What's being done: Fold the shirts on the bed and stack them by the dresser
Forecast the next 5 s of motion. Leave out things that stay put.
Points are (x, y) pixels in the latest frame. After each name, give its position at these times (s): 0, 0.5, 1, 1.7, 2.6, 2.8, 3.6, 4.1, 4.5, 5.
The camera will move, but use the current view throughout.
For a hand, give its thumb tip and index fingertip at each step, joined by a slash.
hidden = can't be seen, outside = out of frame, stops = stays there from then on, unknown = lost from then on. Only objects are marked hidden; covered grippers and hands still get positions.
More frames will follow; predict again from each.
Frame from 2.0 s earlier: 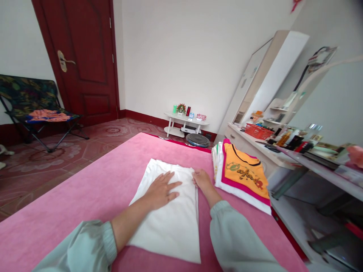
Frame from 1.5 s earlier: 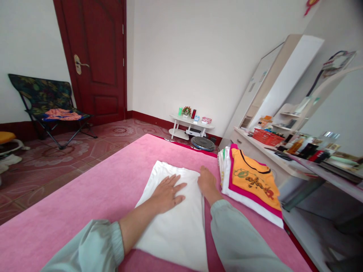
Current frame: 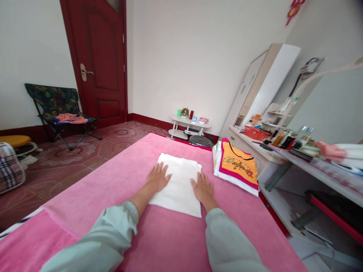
white Popeye T-shirt: (176, 182) (178, 182) (177, 181) (180, 184) (155, 148) (179, 180) (184, 189) (184, 189) (184, 186) (185, 184)
left hand: (171, 174)/(167, 165) (164, 186)/(161, 176) (159, 181)/(153, 174) (169, 191)/(173, 190) (172, 169)/(181, 166) (198, 212)/(203, 212) (168, 177)/(168, 170) (171, 175)/(171, 168) (175, 163)/(177, 152) (175, 154)/(174, 150)
right hand: (193, 179)/(199, 173) (199, 189)/(204, 179) (169, 209)/(167, 194) (181, 174)/(182, 175) (184, 138)/(182, 139) (203, 172)/(205, 173) (204, 185)/(205, 173) (203, 178)/(204, 174) (201, 171)/(201, 162) (169, 187)/(167, 175)

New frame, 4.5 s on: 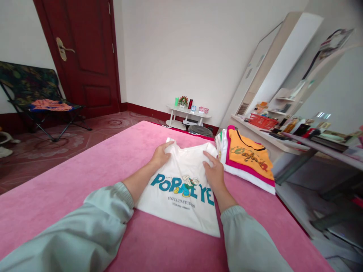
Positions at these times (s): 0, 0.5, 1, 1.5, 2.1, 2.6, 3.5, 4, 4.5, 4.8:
left hand: (171, 155)/(174, 142) (171, 144)/(170, 139) (171, 141)/(170, 141) (176, 138)/(174, 139) (172, 149)/(165, 141) (166, 155)/(164, 142) (160, 153)/(162, 150) (160, 154)/(162, 151) (175, 157)/(177, 149) (183, 166)/(177, 152)
right hand: (204, 165)/(204, 154) (162, 188)/(160, 171) (163, 186)/(163, 170) (164, 185)/(164, 169) unknown

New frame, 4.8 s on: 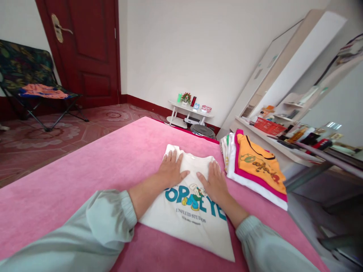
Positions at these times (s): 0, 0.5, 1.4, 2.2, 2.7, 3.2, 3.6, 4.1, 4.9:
left hand: (189, 171)/(182, 154) (189, 172)/(184, 157) (192, 187)/(185, 169) (170, 172)/(172, 163) (165, 177)/(163, 163) (166, 177)/(163, 164) (166, 177)/(164, 163) (166, 177)/(163, 164) (184, 182)/(176, 166)
right hand: (199, 173)/(211, 163) (202, 169)/(211, 162) (209, 190)/(220, 181) (208, 191)/(213, 180) (202, 196)/(197, 187) (154, 241)/(139, 230) (147, 242)/(140, 222) (154, 239)/(140, 246) (196, 191)/(204, 178)

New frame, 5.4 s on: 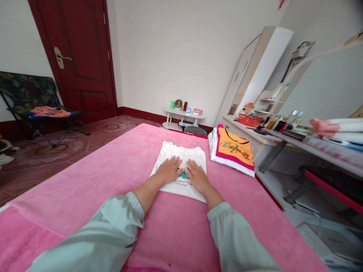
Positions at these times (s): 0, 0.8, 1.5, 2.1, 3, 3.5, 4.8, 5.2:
white Popeye T-shirt: (181, 170) (181, 171) (191, 171) (191, 176) (224, 157) (238, 149) stops
left hand: (183, 169)/(182, 160) (163, 163)/(156, 162) (195, 171)/(195, 174) (187, 171)/(192, 166) (180, 167)/(185, 164) stops
right hand: (186, 170)/(186, 163) (200, 171)/(205, 171) (193, 162)/(196, 161) (193, 166)/(195, 162) unknown

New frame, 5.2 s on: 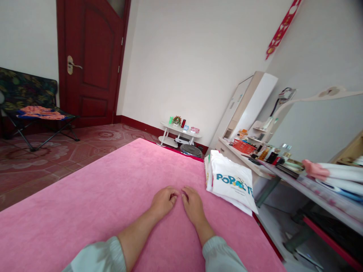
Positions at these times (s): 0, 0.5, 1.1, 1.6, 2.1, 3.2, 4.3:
left hand: (174, 198)/(180, 196) (174, 198)/(180, 197) (174, 197)/(180, 197) (174, 197)/(179, 197) (174, 197)/(180, 197) (175, 204)/(182, 201) (174, 185)/(178, 186)
right hand: (185, 195)/(181, 189) (185, 194)/(181, 188) (185, 194)/(181, 189) (185, 194)/(181, 189) (185, 194)/(181, 189) (185, 197)/(182, 190) (243, 173)/(243, 176)

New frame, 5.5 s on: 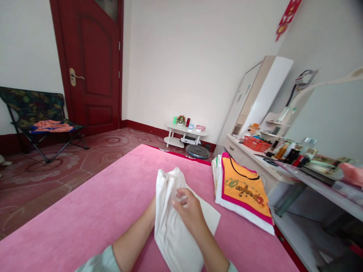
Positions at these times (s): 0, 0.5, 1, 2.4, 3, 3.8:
white Popeye T-shirt: (180, 221) (183, 220) (180, 185) (175, 201) (169, 220) (189, 234)
left hand: (177, 186)/(184, 196) (187, 191)/(183, 191) (124, 159)/(123, 159) (129, 166)/(124, 159) (146, 179)/(149, 175) (168, 211)/(172, 192)
right hand: (176, 201)/(176, 193) (184, 197)/(183, 192) (238, 183)/(241, 184) (211, 194)/(213, 196) (204, 271)/(204, 271) (224, 182)/(222, 173)

